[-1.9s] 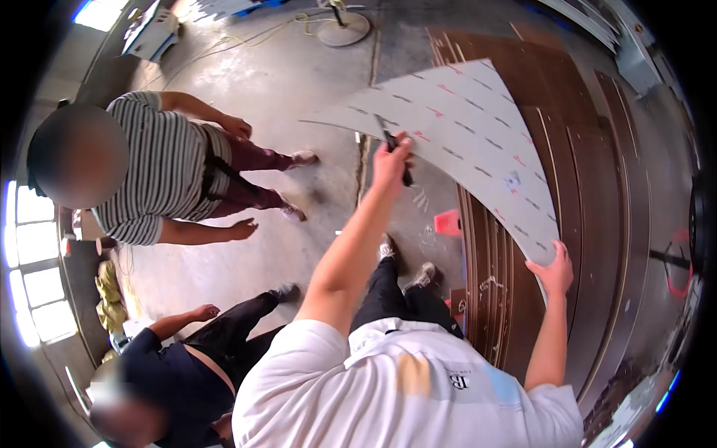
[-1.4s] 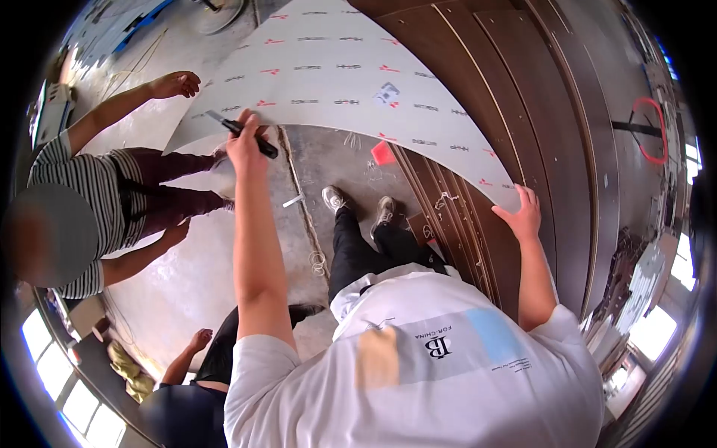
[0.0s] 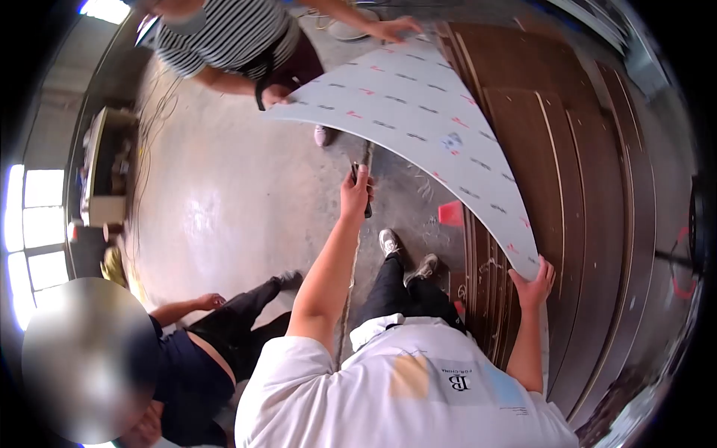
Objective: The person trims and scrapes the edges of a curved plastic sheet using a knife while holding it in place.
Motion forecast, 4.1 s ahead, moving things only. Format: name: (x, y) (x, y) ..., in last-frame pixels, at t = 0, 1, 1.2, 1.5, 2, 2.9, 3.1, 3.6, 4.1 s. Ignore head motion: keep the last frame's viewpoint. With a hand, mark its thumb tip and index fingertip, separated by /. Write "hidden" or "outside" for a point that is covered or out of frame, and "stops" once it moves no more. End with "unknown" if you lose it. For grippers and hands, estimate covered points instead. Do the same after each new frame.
white arch-shaped sheet: (516, 242) (499, 203) stops
black utility knife: (361, 187) (251, 138) (251, 142) (245, 141) (243, 143) (242, 142) (252, 138) (281, 139) (253, 133)
left hand: (364, 167)/(367, 170) (250, 120)/(254, 124) (252, 124)/(254, 127) (248, 121)/(249, 127) (245, 126)/(247, 133) (239, 127)/(245, 134) (250, 125)/(251, 126) (286, 123)/(286, 116) (253, 121)/(249, 116)
right hand: (513, 270)/(541, 254) (501, 240)/(523, 212) stops

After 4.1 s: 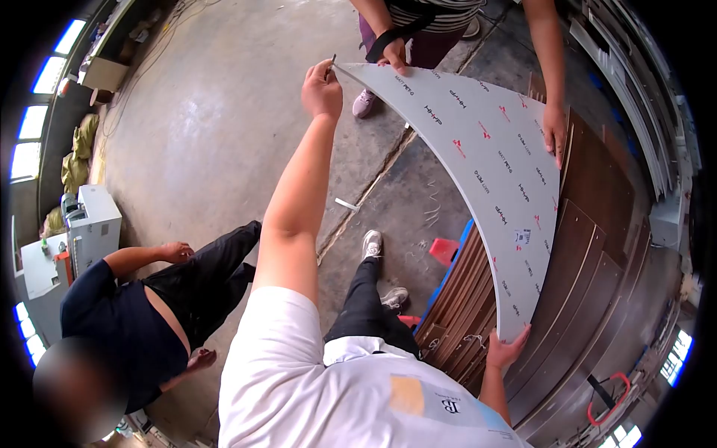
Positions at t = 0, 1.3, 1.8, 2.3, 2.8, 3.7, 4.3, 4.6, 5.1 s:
white arch-shaped sheet: (514, 300) (513, 320) (510, 339) (501, 357) (501, 363) (495, 371) (492, 388) (486, 382) (474, 388)
black utility knife: (323, 86) (444, 224) (452, 222) (428, 175) (471, 313) (458, 268) (469, 381) (466, 306) (470, 305)
left hand: (332, 71)/(330, 62) (460, 220)/(471, 213) (465, 214)/(481, 205) (438, 165)/(444, 154) (482, 312)/(489, 307) (471, 265)/(480, 258) (482, 382)/(489, 381) (479, 305)/(485, 297) (485, 304)/(493, 294)
right hand: (500, 332)/(531, 324) (497, 335)/(532, 327) (494, 351)/(525, 343) (484, 384)/(507, 380) (485, 388)/(503, 385) (482, 385)/(501, 384) (478, 395)/(499, 393) (460, 425)/(474, 426) (449, 425)/(462, 427)

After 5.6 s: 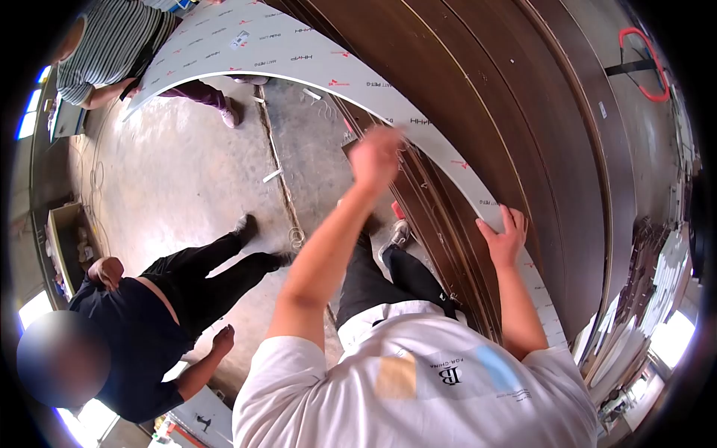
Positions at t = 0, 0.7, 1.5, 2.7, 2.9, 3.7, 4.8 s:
white arch-shaped sheet: (444, 153) (448, 165) (460, 193) (471, 208) stops
black utility knife: (375, 155) (407, 182) (446, 241) (434, 217) (442, 260) (415, 184) (333, 138)
left hand: (392, 142)/(396, 132) (421, 172)/(432, 159) (459, 226)/(473, 218) (446, 209)/(460, 201) (462, 252)/(465, 245) (440, 177)/(435, 183) (358, 116)/(360, 102)
right hand: (481, 221)/(500, 207) (477, 224)/(496, 210) (474, 237)/(496, 216) (497, 279)/(519, 259) (498, 279)/(521, 259) (490, 262)/(514, 244) (494, 262)/(516, 246)

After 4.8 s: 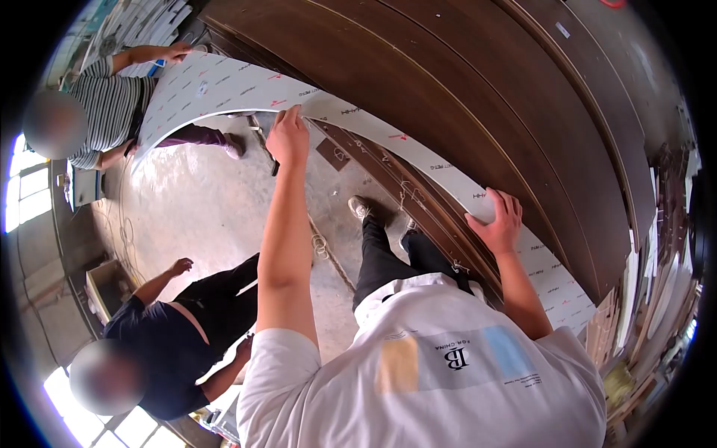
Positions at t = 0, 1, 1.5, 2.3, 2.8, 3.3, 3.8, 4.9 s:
white arch-shaped sheet: (428, 162) (437, 168) (418, 155) (349, 117) (346, 111) (351, 105) (353, 110) (435, 163)
black utility knife: (283, 140) (412, 219) (367, 165) (266, 131) (196, 134) (169, 150) (222, 145) (330, 152)
left hand: (297, 116)/(297, 104) (431, 213)/(427, 215) (385, 142)/(383, 152) (264, 108)/(270, 116) (191, 115)/(196, 123) (158, 136)/(163, 140) (215, 123)/(218, 131) (325, 142)/(320, 139)
right hand: (474, 214)/(490, 190) (473, 214)/(490, 190) (457, 202)/(470, 175) (386, 148)/(394, 123) (384, 147)/(392, 124) (390, 151)/(399, 126) (389, 150)/(398, 126) (497, 257)/(524, 223)

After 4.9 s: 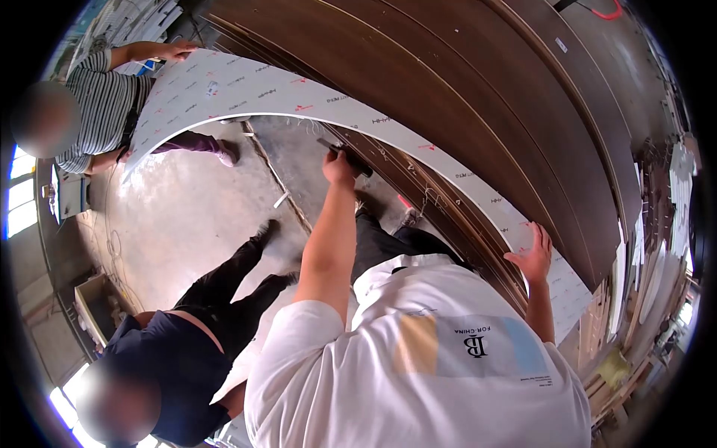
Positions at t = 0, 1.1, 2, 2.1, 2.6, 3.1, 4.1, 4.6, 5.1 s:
white arch-shaped sheet: (454, 171) (481, 190) (485, 181) (489, 185) (456, 246) (437, 314) (431, 400) outside (447, 406)
left hand: (344, 149)/(336, 146) (430, 146)/(427, 165) (438, 133)/(432, 145) (435, 134)/(431, 143) (407, 174)/(408, 180) (406, 250)/(404, 248) (439, 417)/(433, 399) (397, 398)/(379, 388) (349, 363)/(340, 355)
right hand: (511, 254)/(535, 223) (532, 258)/(534, 230) (551, 252)/(558, 250) (554, 258)/(561, 255) (513, 327)/(521, 324) (461, 366)/(467, 360) outside unknown

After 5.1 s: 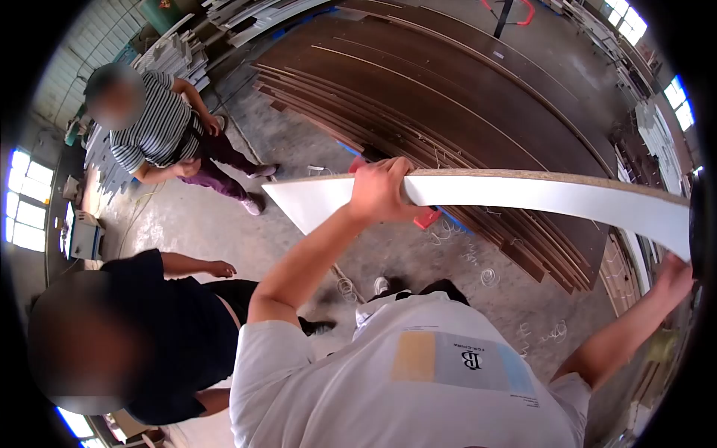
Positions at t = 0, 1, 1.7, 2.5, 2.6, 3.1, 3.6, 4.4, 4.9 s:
white arch-shaped sheet: (515, 190) (509, 134) (490, 130) (433, 110) (424, 108) (419, 109) (418, 125) (426, 141) (433, 140)
black utility knife: (375, 155) (375, 155) (375, 155) (375, 155) (375, 155) (364, 157) (394, 114) (401, 103) (409, 104)
left hand: (414, 203)/(407, 172) (410, 101)/(417, 88) (402, 90)/(416, 79) (379, 153)/(378, 159) (381, 156)/(375, 163) (371, 161)/(356, 162) (396, 115)/(396, 118) (409, 102)/(403, 106) (419, 102)/(413, 107)

